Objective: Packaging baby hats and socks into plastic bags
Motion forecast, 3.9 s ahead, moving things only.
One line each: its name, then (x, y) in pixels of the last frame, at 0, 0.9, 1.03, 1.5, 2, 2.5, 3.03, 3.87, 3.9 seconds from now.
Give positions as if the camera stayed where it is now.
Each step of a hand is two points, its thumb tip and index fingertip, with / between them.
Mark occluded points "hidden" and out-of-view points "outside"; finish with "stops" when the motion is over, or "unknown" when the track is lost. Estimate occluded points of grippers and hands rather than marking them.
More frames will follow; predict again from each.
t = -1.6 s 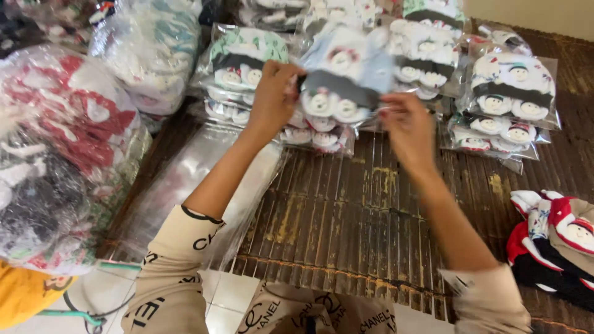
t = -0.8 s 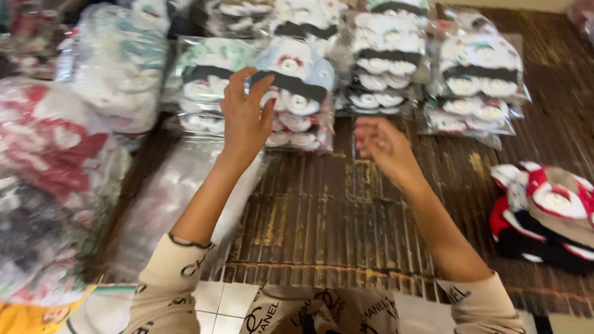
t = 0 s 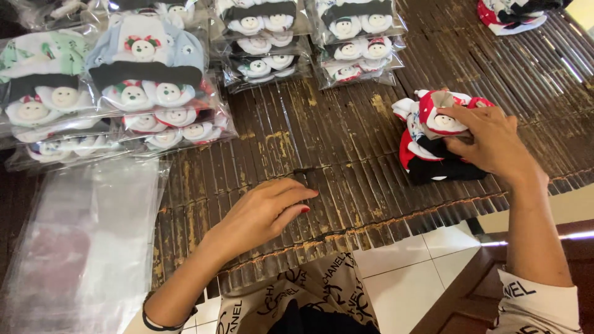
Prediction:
red and white baby hat with ears: (455, 121) (428, 81) (321, 146) (280, 179) (262, 181) (272, 181) stops
red baby bootie with snowman face: (443, 113) (335, 170) (320, 178) (267, 206) (249, 207) (256, 200) (261, 197) (317, 182) (319, 182)
red baby bootie with snowman face: (481, 105) (373, 161) (356, 170) (294, 203) (271, 198) (298, 160) stops
left hand: (301, 209)/(314, 194) (289, 195)/(309, 175) (260, 163)/(288, 166) (266, 187)/(257, 168) (239, 198)/(214, 167) (260, 240)/(260, 207) (269, 223)/(265, 202) (268, 215)/(265, 210) (268, 212)/(265, 209)
right hand: (448, 149)/(444, 112) (472, 52)/(467, 24) (353, 147)/(345, 128) (310, 180)/(311, 168) (300, 176)/(291, 170) (333, 166)/(326, 145) (284, 218)/(275, 199) (339, 168)/(327, 164) (336, 170)/(326, 167)

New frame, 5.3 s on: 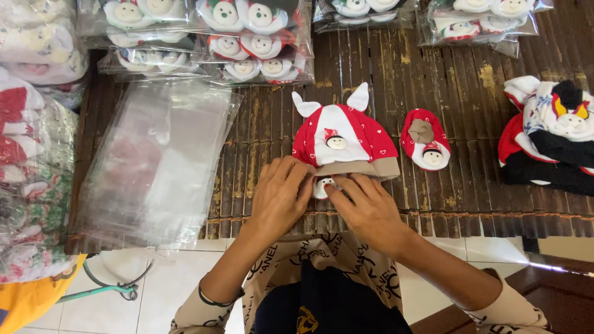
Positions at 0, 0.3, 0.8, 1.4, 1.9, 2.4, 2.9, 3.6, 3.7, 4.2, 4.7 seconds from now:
red and white baby hat with ears: (342, 141) (344, 141) (348, 144) (345, 143) (343, 142) (344, 142) (343, 142) (340, 141) (339, 141) (336, 143) (329, 147)
red baby bootie with snowman face: (324, 186) (327, 194) (335, 196) (335, 196) (335, 196) (335, 196) (335, 196) (326, 193) stops
red baby bootie with snowman face: (425, 140) (425, 140) (429, 137) (430, 149) (401, 167) (378, 182) (378, 185) (380, 183) (380, 183) (380, 183) (369, 183)
left hand: (310, 179)/(314, 172) (314, 183)/(318, 180) (333, 185)/(337, 174) (344, 156)/(341, 156) (354, 164)/(354, 159) (345, 181)/(358, 165) (347, 177)/(357, 168) (310, 197)/(308, 182) (309, 196)/(306, 188) (305, 192)/(302, 191) (167, 182)/(167, 179)
right hand: (330, 192)/(332, 192) (330, 206)/(334, 206) (423, 172)/(420, 139) (444, 164)/(446, 145) (366, 182)/(357, 173) (399, 195)/(396, 187) (383, 198)/(376, 191) (331, 203)/(328, 198) (326, 203)/(332, 202) (329, 212)/(327, 208) (374, 195)/(369, 185)

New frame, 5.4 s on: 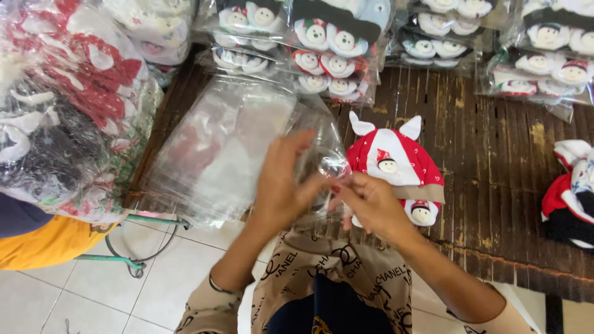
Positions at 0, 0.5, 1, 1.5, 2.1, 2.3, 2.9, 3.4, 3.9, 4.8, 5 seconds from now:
red and white baby hat with ears: (394, 165) (394, 165) (395, 170) (450, 188) (438, 181) (434, 181) (456, 197) (468, 212) (467, 206) outside outside
red baby bootie with snowman face: (368, 214) (368, 214) (369, 218) (424, 235) (421, 232) (428, 229) hidden hidden hidden hidden hidden
red baby bootie with snowman face: (421, 212) (421, 212) (421, 219) (486, 222) (489, 227) (489, 229) (491, 234) (485, 254) hidden hidden hidden
clear plastic bag: (306, 153) (298, 144) (384, 133) (396, 106) (407, 125) (396, 117) (495, 109) (443, 143) (447, 142) (483, 138) (482, 166)
left hand: (339, 180)/(314, 131) (305, 166)/(309, 160) (363, 210)/(371, 209) (410, 170)/(412, 171) (413, 188)/(423, 170) (401, 182)/(413, 172) (419, 123)/(448, 113) (413, 187)/(418, 183) (415, 177)/(422, 173) (421, 181)/(438, 171) (448, 202)/(473, 200)
right hand: (338, 187)/(333, 190) (392, 159)/(380, 165) (416, 185)/(433, 182) (468, 190)/(485, 168) (395, 241)/(434, 195) (411, 233)/(426, 202) (458, 226)/(461, 208) (444, 267)/(461, 219) (455, 243)/(459, 213) (579, 282)/outside outside

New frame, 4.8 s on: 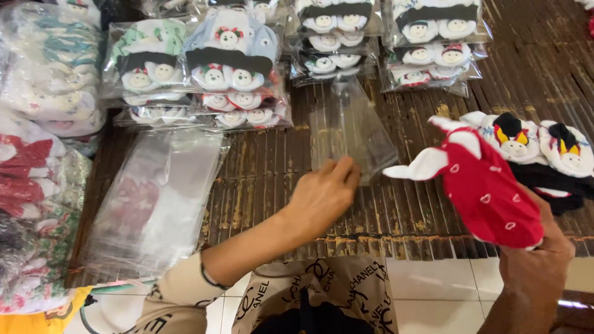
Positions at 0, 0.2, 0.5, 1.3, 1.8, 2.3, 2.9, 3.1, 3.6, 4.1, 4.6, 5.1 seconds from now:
red and white baby hat with ears: (484, 190) (499, 191) (500, 194) (400, 217) (400, 250) (408, 214) (420, 193) (404, 200) (398, 209) (403, 181) (393, 171) (386, 181)
red baby bootie with snowman face: hidden hidden hidden hidden hidden hidden hidden hidden hidden (408, 219) (415, 207) (411, 215)
clear plastic bag: (351, 130) (365, 153) (364, 157) (358, 139) (364, 143) (360, 135) (361, 132) (363, 126) (360, 126) (362, 127) (363, 140) (363, 151)
left hand: (339, 177)/(349, 165) (371, 188)/(388, 180) (371, 204)/(395, 192) (380, 176)/(398, 162) (369, 180)/(397, 173) (378, 169)/(393, 160) (383, 167)/(402, 159) (389, 170)/(407, 155) (373, 157)/(386, 152) (371, 165)/(390, 156) (390, 189)/(409, 183) (385, 221)/(385, 169)
right hand: (490, 224)/(516, 191) (509, 210)/(529, 191) (507, 223)/(520, 215) (429, 253)/(421, 218) (429, 282)/(423, 243) (438, 247)/(436, 210) (437, 221)/(448, 198) (412, 222)/(413, 204) (405, 227)/(418, 208) (410, 201)/(424, 185) (397, 196)/(410, 181) (382, 224)/(411, 178)

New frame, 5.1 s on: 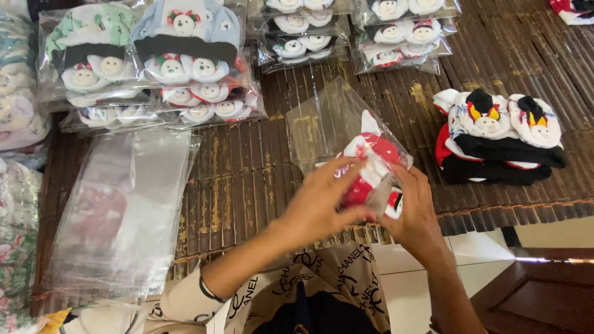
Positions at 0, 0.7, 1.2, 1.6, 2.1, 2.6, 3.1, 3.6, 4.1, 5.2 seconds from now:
red and white baby hat with ears: (369, 172) (370, 176) (363, 177) (361, 171) (363, 176) (356, 171) (341, 163) (324, 148) (337, 158) (338, 142)
red baby bootie with snowman face: hidden (373, 232) (376, 231) (375, 219) (375, 233) hidden hidden hidden hidden (320, 181)
red baby bootie with snowman face: (394, 203) (404, 207) (402, 201) (401, 195) (404, 209) hidden hidden hidden hidden (359, 183)
clear plastic bag: (345, 141) (354, 150) (343, 151) (341, 150) (345, 152) (344, 149) (331, 150) (325, 148) (341, 163) (341, 157)
left hand: (372, 213)/(369, 160) (357, 210)/(378, 185) (379, 231)/(373, 186) (365, 214)/(376, 175) (376, 211)/(382, 178) (379, 217)/(403, 197) (370, 205)/(386, 180) (360, 198)/(379, 178) (365, 224)/(393, 212) (312, 169)/(285, 121)
right hand: (366, 213)/(393, 166) (403, 190)/(406, 179) (378, 237)/(403, 191) (370, 236)/(391, 186) (369, 262)/(384, 205) (368, 235)/(382, 215) (356, 218)/(365, 185) (358, 207)/(361, 177) (362, 202)/(360, 172) (325, 226)/(336, 179)

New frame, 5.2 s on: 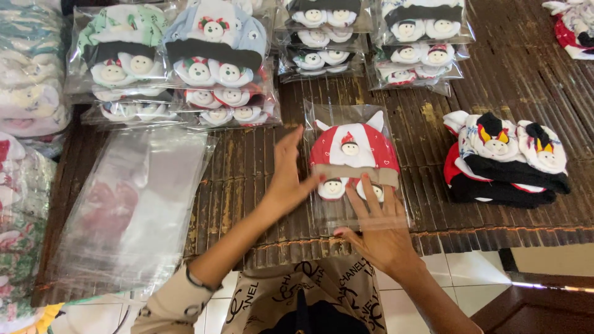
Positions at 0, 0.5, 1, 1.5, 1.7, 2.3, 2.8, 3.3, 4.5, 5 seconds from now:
red and white baby hat with ears: (353, 150) (355, 146) (348, 144) (343, 145) (345, 144) (343, 149) (354, 149) (351, 132) (342, 140) (340, 143)
red baby bootie with snowman face: (332, 187) (332, 183) (328, 182) (319, 180) (322, 178) (318, 184) (328, 170) (329, 148) (324, 176) (323, 177)
red baby bootie with snowman face: (371, 191) (376, 189) (370, 185) (362, 185) (364, 183) (358, 190) (378, 176) (375, 153) (363, 177) (361, 179)
clear plastic bag: (355, 165) (356, 160) (351, 160) (344, 161) (346, 159) (344, 165) (355, 167) (354, 150) (344, 147) (342, 150)
left hand: (327, 175)/(302, 126) (317, 212)/(304, 157) (311, 217)/(303, 164) (302, 187)/(285, 145) (302, 185)/(290, 142) (300, 188)/(290, 159) (299, 186)/(303, 157) (304, 166)/(301, 139) (302, 182)/(292, 157) (306, 176)/(291, 152)
right hand: (335, 231)/(349, 186) (345, 214)/(353, 186) (335, 204)/(337, 173) (405, 181)/(401, 194) (397, 182)/(395, 186) (401, 185)/(394, 194) (422, 180)/(417, 180) (423, 171)/(436, 153) (403, 181)/(404, 176) (397, 181)/(398, 180)

